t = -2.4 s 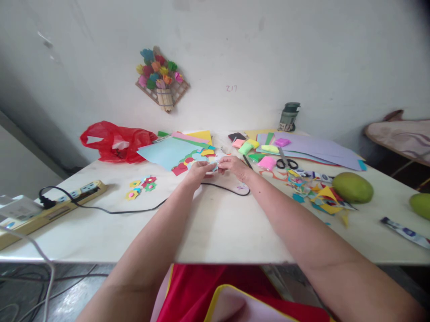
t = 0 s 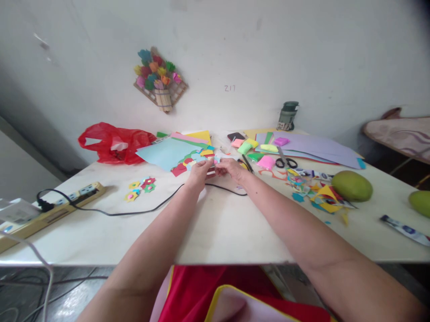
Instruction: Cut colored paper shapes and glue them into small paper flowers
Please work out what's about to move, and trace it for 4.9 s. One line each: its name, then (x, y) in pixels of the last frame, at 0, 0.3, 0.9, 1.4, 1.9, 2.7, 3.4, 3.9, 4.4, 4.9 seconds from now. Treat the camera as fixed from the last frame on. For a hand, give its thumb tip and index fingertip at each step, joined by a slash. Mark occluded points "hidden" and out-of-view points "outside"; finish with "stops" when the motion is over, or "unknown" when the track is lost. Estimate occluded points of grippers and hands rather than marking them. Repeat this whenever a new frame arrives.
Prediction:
light blue paper flower: (216, 161) (215, 161) (216, 165) (217, 165) (216, 165) (216, 164) (214, 164) (214, 162) (197, 164) (148, 181)
left hand: (215, 157)/(215, 165) (213, 157)/(214, 163) (215, 160)/(212, 165) (216, 161)/(212, 166) (216, 161)/(212, 167) (217, 164)/(213, 166) (213, 163)/(210, 167) (213, 166)/(209, 167) (197, 164)/(193, 166) (144, 184)/(144, 184)
right hand: (215, 166)/(218, 169) (215, 165)/(219, 169) (215, 161)/(218, 164) (214, 162)/(219, 164) (216, 163)/(218, 164) (215, 160)/(217, 164) (215, 168)/(212, 162) (212, 166)/(211, 160) (196, 177)/(197, 180) (172, 174)/(174, 179)

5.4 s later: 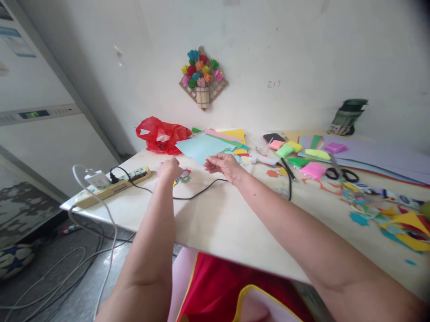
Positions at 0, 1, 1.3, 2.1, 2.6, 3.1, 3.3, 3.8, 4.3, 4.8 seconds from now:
orange paper flower cutout: (273, 174) (273, 174) (273, 174) (271, 171) (272, 172) (269, 166) (268, 165) (264, 163) (266, 164) (267, 164)
left hand: (179, 173)/(178, 164) (254, 171)/(255, 169) (258, 173)/(256, 171) (257, 171)/(254, 170) (261, 171)/(259, 170) (264, 175)/(266, 171) (265, 173)/(264, 170) (265, 166)/(261, 170) (270, 165)/(262, 169) (268, 162)/(260, 167)
right hand: (207, 157)/(208, 161) (276, 156)/(277, 157) (280, 163)/(279, 163) (274, 170)/(271, 167) (275, 171)/(271, 169) (270, 168)/(266, 168) (269, 168)/(266, 167) (269, 168)/(269, 167) (268, 165)/(269, 168) (266, 167)/(270, 170)

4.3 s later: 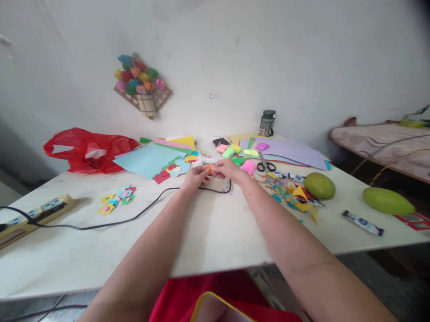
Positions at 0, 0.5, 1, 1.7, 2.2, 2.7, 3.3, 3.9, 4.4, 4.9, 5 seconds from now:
pale yellow clay packet: (251, 152) (251, 152) (251, 152) (251, 152) (251, 152) (251, 152) (247, 147) (235, 146) (216, 158) stops
left hand: (213, 170)/(209, 174) (211, 167)/(207, 172) (213, 168)/(208, 171) (211, 172)/(211, 175) (211, 175)/(209, 173) (218, 163)/(219, 158) (209, 164)/(211, 161) (194, 156)/(193, 154) (209, 154)/(209, 155) (211, 155)/(209, 158) (211, 155)/(208, 159)
right hand: (213, 170)/(214, 172) (211, 172)/(214, 174) (214, 173)/(215, 174) (225, 162)/(223, 162) (233, 161)/(230, 161) (246, 154)/(248, 151) (251, 150)/(250, 149) (236, 147)/(236, 146) (215, 157)/(214, 157) (211, 160)/(213, 159) (211, 161)/(212, 160)

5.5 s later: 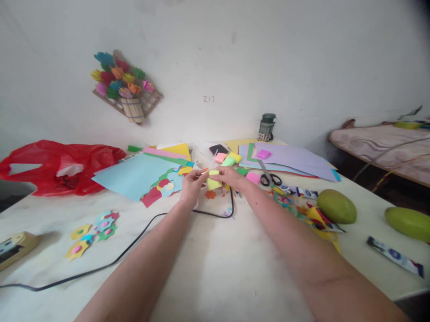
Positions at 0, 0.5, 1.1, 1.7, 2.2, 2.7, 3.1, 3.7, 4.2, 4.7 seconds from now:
pale yellow clay packet: (214, 179) (214, 180) (214, 181) (217, 183) (217, 188) (215, 190) (215, 192) stops
left hand: (209, 172)/(207, 173) (209, 172)/(207, 173) (210, 173)/(207, 175) (214, 177)/(210, 177) (212, 182)/(209, 182) (210, 184)/(208, 183) (213, 186)/(210, 186) (215, 189)/(213, 187) stops
right hand: (209, 177)/(210, 177) (209, 176)/(210, 176) (210, 175)/(212, 176) (214, 177)/(213, 174) (212, 182)/(216, 179) (212, 184)/(216, 182) stops

